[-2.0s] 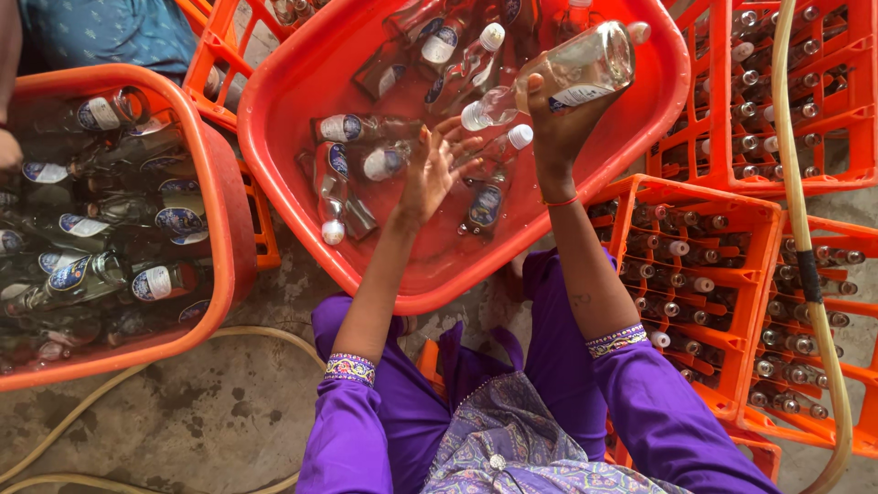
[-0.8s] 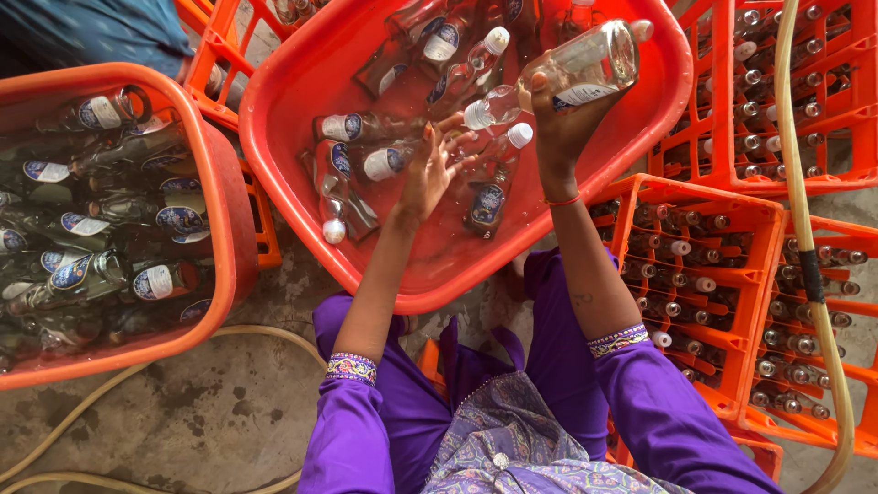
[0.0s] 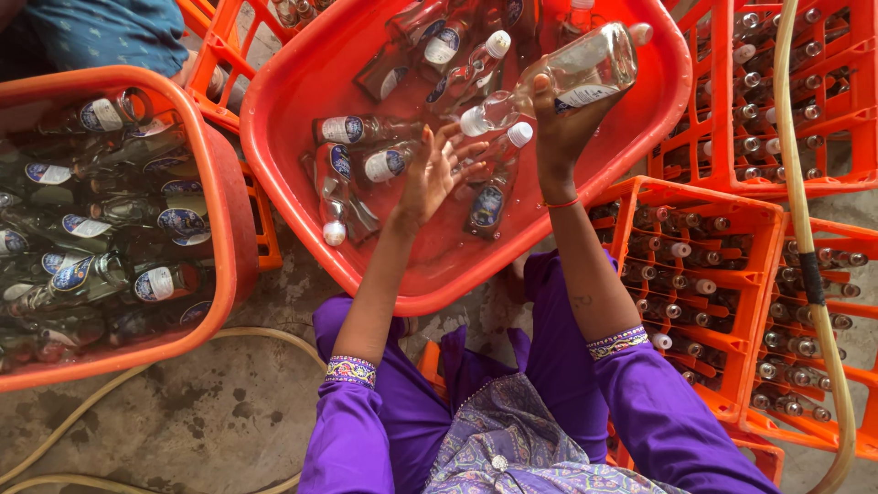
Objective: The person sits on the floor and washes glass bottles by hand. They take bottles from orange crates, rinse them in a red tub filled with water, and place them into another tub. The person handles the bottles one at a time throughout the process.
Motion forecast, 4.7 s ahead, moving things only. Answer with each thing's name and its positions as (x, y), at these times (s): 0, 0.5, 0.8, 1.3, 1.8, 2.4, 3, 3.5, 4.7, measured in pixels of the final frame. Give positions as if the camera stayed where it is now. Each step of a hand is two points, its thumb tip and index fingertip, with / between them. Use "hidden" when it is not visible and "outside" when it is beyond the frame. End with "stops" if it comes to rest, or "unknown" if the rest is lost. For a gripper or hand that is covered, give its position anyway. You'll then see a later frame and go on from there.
clear glass bottle with white top: (562, 80) (565, 78) (568, 78) (570, 73) (573, 71) stops
right hand: (538, 81)/(630, 60) (541, 83)/(626, 57) (543, 81)/(632, 57) (553, 75)/(638, 50) (556, 73)/(642, 51) (551, 76)/(644, 53) (555, 71)/(642, 44) (560, 69)/(647, 42) (564, 63)/(653, 40)

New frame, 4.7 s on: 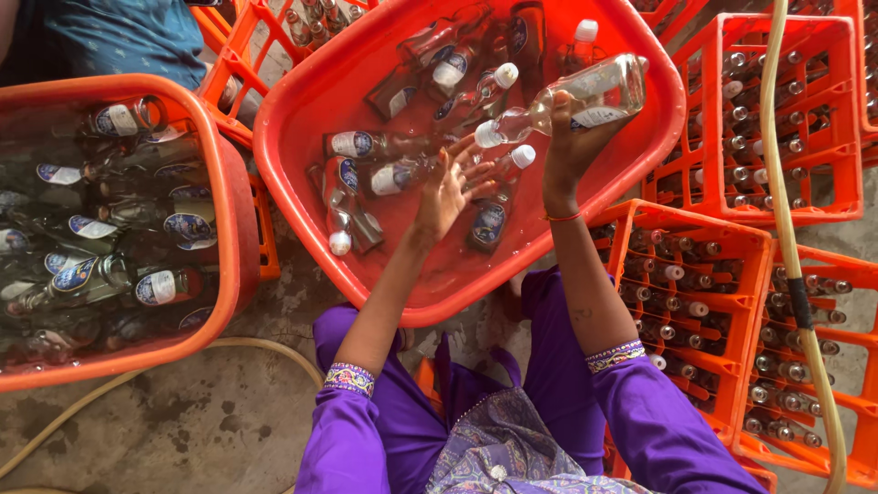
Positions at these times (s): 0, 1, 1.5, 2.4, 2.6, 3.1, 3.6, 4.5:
clear glass bottle with white top: (572, 103) (567, 97) (562, 95) stops
left hand: (436, 149)/(472, 135) (438, 150)/(470, 135) (435, 150)/(467, 134) (417, 146)/(463, 138) (424, 149)/(466, 139) (421, 146)/(462, 134) (423, 149)/(456, 135) (427, 153)/(466, 140)
right hand: (561, 97)/(641, 82) (552, 97)/(632, 78) (549, 96)/(628, 78) (542, 92)/(619, 72) (545, 94)/(619, 72) (551, 90)/(620, 71) (543, 92)/(609, 71) (550, 91)/(616, 72)

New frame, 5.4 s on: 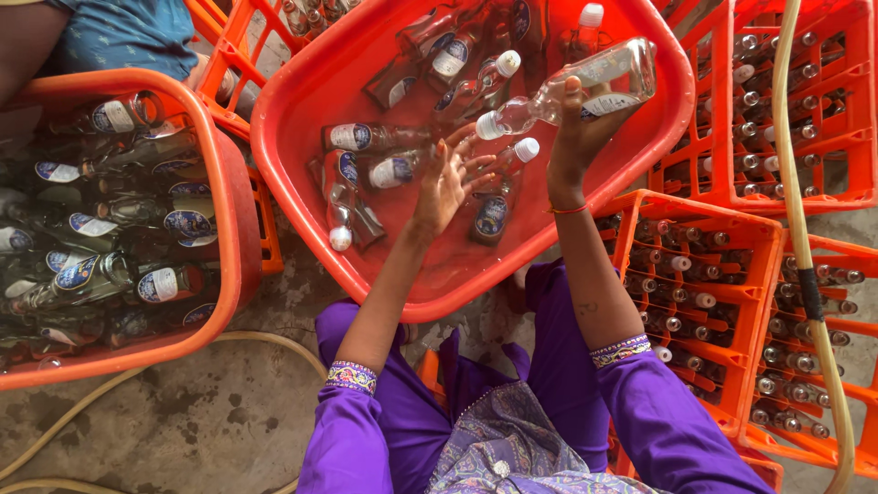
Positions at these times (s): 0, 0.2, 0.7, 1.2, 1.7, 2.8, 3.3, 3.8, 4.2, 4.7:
left hand: (435, 142)/(473, 130) (444, 149)/(477, 131) (443, 144)/(477, 131) (443, 143)/(481, 130) (445, 143)/(483, 128) (455, 138)/(486, 129) (458, 143)/(486, 124) (458, 142)/(494, 129) stops
right hand: (572, 82)/(642, 69) (570, 82)/(639, 65) (561, 85)/(634, 63) (576, 78)/(647, 68) (584, 77)/(647, 64) (583, 80)/(654, 69) (595, 77)/(661, 71) (583, 79)/(651, 67) stops

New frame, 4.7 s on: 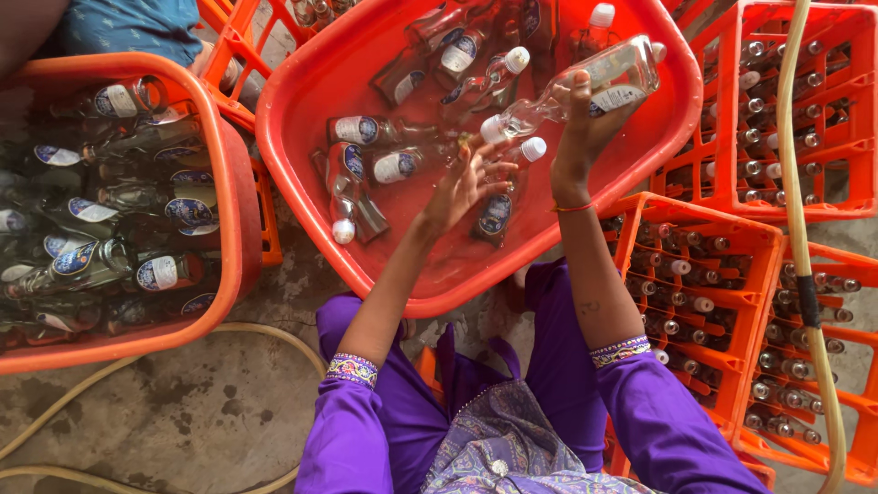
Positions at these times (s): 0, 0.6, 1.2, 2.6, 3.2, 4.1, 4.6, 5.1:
clear glass bottle with white top: (580, 86) (583, 83) (585, 85) (582, 80) (584, 82) (656, 320) (678, 393) hidden
left hand: (457, 143)/(493, 128) (453, 137)/(490, 128) (452, 141)/(488, 128) (456, 147)/(492, 129) (471, 145)/(469, 121) (500, 162)/(504, 142) (439, 153)/(428, 129) (454, 126)/(438, 123)
right hand: (582, 75)/(645, 60) (571, 78)/(654, 68) (575, 78)/(656, 65) (577, 77)/(644, 68) (581, 76)/(641, 57) (731, 292)/(745, 260) (666, 417)/(687, 406) (622, 373)/(644, 376)

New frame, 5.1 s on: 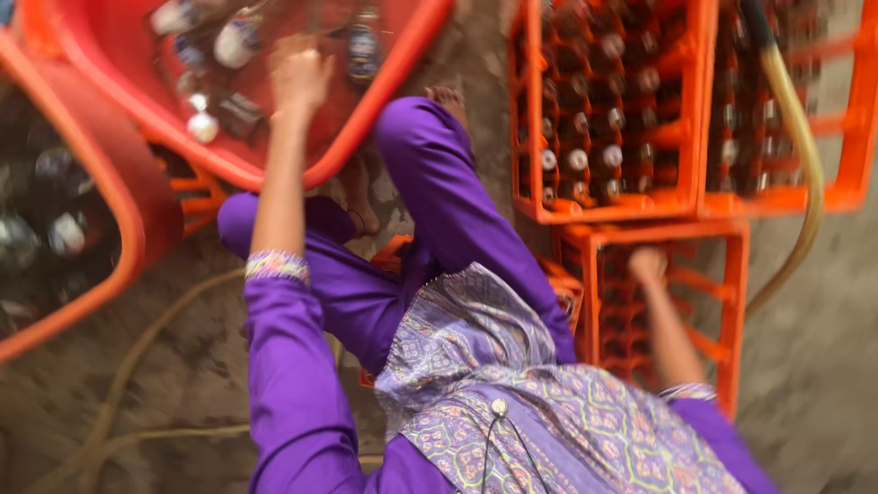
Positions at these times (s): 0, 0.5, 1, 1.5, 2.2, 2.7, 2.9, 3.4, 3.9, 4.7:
clear glass bottle with white top: hidden (334, 24) (319, 13) (318, 12) (342, 22) (335, 18) (338, 14) (335, 13) (334, 20) (339, 22)
left hand: (329, 56)/(313, 59) (351, 38)/(314, 19) (341, 33)/outside (344, 37)/(300, 4) (353, 47)/(309, 2) (349, 51)/(308, 7) (351, 52)/(309, 1) (347, 49)/(310, 14) stops
right hand: (604, 256)/(628, 252) (594, 257)/(615, 252) (689, 300)/(702, 289) (614, 265)/(646, 261) (594, 275)/(615, 269) (596, 272)/(611, 266) stops

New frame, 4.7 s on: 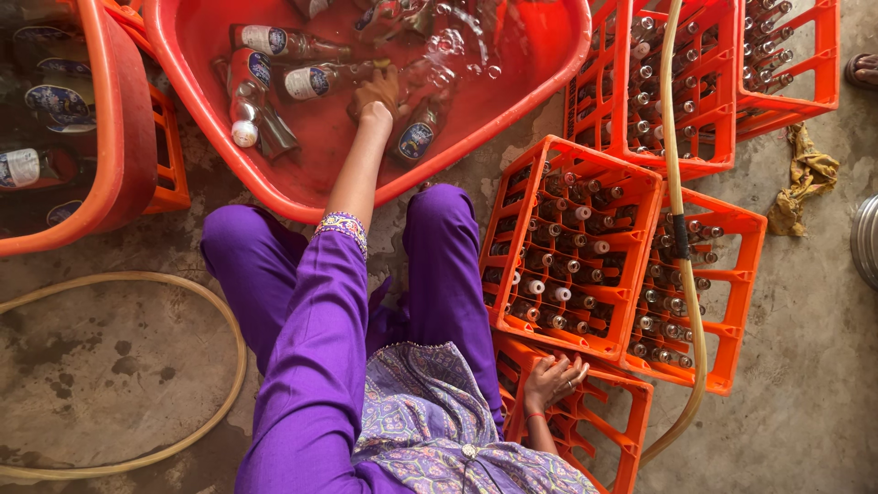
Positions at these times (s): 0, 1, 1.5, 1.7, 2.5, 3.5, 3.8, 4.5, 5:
clear glass bottle with white top: (409, 86) (425, 41) (481, 6) (463, 20) (436, 53) (457, 28) (459, 25) (391, 43) (446, 33)
left hand: (407, 112)/(389, 67) (435, 86)/(405, 25) (370, 71)/(389, 77) (364, 70)/(389, 82) (374, 75)/(397, 90) (360, 62)/(381, 69) (353, 71)/(370, 71) (338, 69)/(335, 43) (344, 79)/(355, 74)
right hand: (552, 352)/(562, 351) (397, 74)/(437, 33) (428, 40)/outside (423, 49)/outside (415, 61)/(442, 27) (410, 61)/(437, 12) (414, 61)/(443, 16) (397, 58)/(436, 18) (427, 26)/(506, 1)

